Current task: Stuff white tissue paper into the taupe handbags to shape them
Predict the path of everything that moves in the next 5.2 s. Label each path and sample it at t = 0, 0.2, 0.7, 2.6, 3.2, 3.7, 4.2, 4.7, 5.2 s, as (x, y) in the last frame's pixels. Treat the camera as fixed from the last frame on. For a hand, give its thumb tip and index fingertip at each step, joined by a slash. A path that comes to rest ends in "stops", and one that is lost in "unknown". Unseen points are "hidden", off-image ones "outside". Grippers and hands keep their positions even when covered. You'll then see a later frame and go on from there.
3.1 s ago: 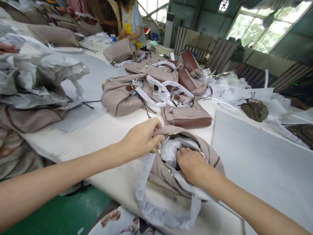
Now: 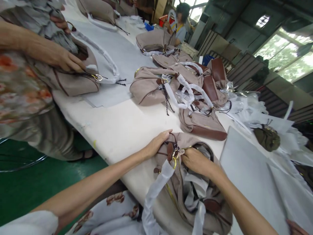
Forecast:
taupe handbag with wrapped handle: (192, 183) (189, 183) (194, 180) (194, 186) (193, 184) (179, 177) (177, 175) (189, 172) (190, 169)
crumpled tissue paper wad: (196, 180) (196, 176) (198, 171) (197, 189) (208, 192) (184, 177) (188, 173) (193, 173) (186, 164)
left hand: (170, 134)/(173, 135) (156, 160)/(153, 163) (176, 185)/(170, 188) (202, 180)/(184, 185) (200, 177)/(224, 170) (178, 154)/(176, 163) (191, 182)/(194, 178) (185, 172)/(184, 167) (170, 160)/(169, 152)
right hand: (179, 155)/(174, 158) (182, 173)/(178, 174) (177, 171)/(176, 172) (205, 190)/(206, 189) (223, 195)/(233, 213) (202, 194)/(200, 192) (211, 185)/(203, 188) (204, 181)/(200, 183) (196, 175)/(200, 177)

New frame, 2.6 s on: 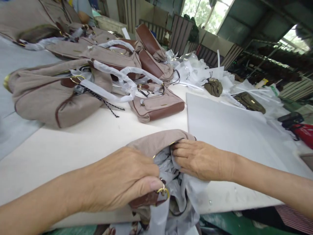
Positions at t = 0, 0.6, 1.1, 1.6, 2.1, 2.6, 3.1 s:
taupe handbag with wrapped handle: (164, 180) (164, 177) (150, 178) (146, 180) (157, 168) (162, 159) (162, 157)
crumpled tissue paper wad: (172, 175) (180, 172) (157, 173) (159, 167) (161, 166) (157, 158) (160, 149)
left hand: (161, 177)/(150, 191) (170, 163)/(186, 142) (141, 157)/(142, 167) (165, 172)/(167, 166) (152, 172)/(152, 165) (135, 169)/(132, 160) (119, 168)/(125, 162)
right hand: (178, 170)/(180, 168) (192, 165)/(203, 172) (177, 176)/(176, 175) (179, 165)/(175, 172) (172, 167)/(170, 169) (169, 160)/(176, 157) (169, 170)/(188, 161)

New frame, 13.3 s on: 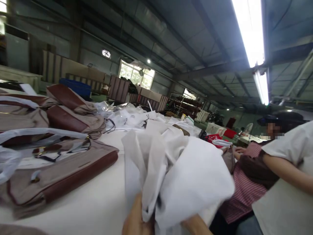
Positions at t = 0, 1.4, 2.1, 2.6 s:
large white tissue paper sheet: (171, 176) (162, 151) (178, 161) (180, 167)
right hand: (165, 192)/(157, 186) (145, 172)/(149, 147) (190, 150)/(186, 148) (199, 153)/(191, 150)

